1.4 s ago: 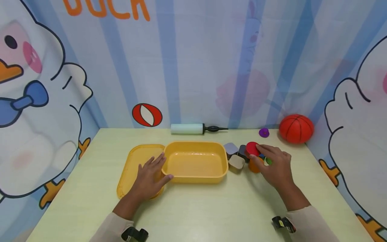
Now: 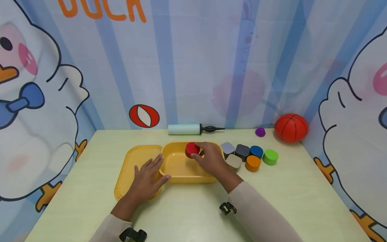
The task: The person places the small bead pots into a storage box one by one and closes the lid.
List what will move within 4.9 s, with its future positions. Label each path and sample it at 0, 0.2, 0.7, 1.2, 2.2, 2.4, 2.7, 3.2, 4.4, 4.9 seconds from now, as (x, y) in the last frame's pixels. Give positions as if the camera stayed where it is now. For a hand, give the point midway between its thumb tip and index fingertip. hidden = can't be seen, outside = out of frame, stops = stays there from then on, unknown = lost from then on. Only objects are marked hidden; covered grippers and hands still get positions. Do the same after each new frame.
red bead pot: (192, 150) (188, 151) (180, 155) (176, 155) (172, 156) stops
right hand: (193, 148) (189, 149) (181, 151) (178, 151) (180, 154) (180, 153) (183, 152) (198, 144) (250, 144) (262, 146)

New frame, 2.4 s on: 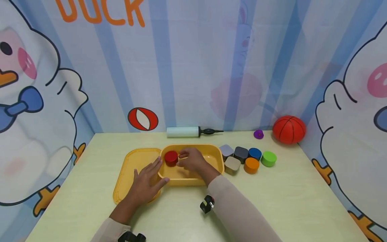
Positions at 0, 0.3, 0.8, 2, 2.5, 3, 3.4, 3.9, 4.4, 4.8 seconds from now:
right hand: (179, 156) (181, 155) (197, 146) (249, 146) (260, 148) (263, 153) (262, 155) (263, 154) (264, 155) (267, 151)

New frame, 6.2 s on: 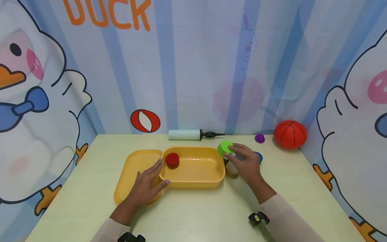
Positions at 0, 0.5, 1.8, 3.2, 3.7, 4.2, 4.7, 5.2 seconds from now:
green bead pot: (225, 148) (209, 151) (182, 168) (172, 172) stops
right hand: (224, 148) (209, 149) (184, 164) (178, 167) (181, 165) (189, 161) (209, 153) (227, 151)

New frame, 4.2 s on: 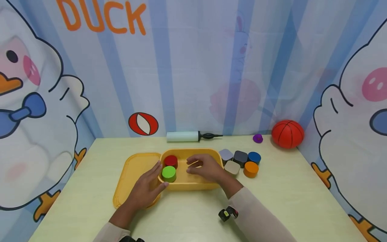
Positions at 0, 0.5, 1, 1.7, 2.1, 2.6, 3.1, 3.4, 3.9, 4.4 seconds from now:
right hand: (187, 162) (208, 154) (225, 152) (247, 148) (252, 150) (253, 152) (252, 154) stops

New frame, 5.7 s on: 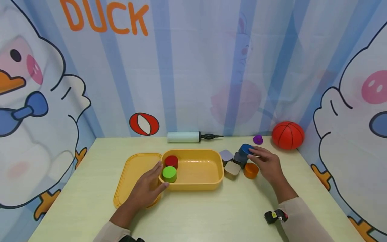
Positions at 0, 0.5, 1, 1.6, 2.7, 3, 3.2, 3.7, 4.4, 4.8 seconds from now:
blue bead pot: (246, 151) (230, 148) (218, 148) (202, 150) (189, 157) (189, 160) (188, 163) (186, 163) stops
right hand: (244, 149) (231, 148) (219, 148) (204, 149) (191, 154) (191, 157) (190, 160) (189, 160) (191, 159) (197, 155)

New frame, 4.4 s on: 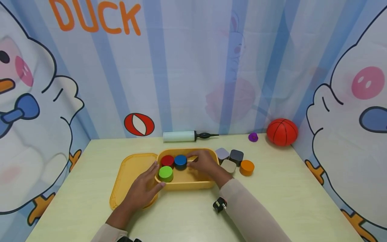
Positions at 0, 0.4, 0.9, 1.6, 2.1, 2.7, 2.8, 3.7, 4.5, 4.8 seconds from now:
orange bead pot: (247, 168) (247, 168) (247, 168) (247, 168) (247, 168) (247, 168) (246, 168) (247, 168) (247, 162) (244, 158)
right hand: (187, 158) (193, 154) (204, 153) (224, 153) (236, 156) (243, 159) (243, 160) (243, 163) (244, 157) (242, 155)

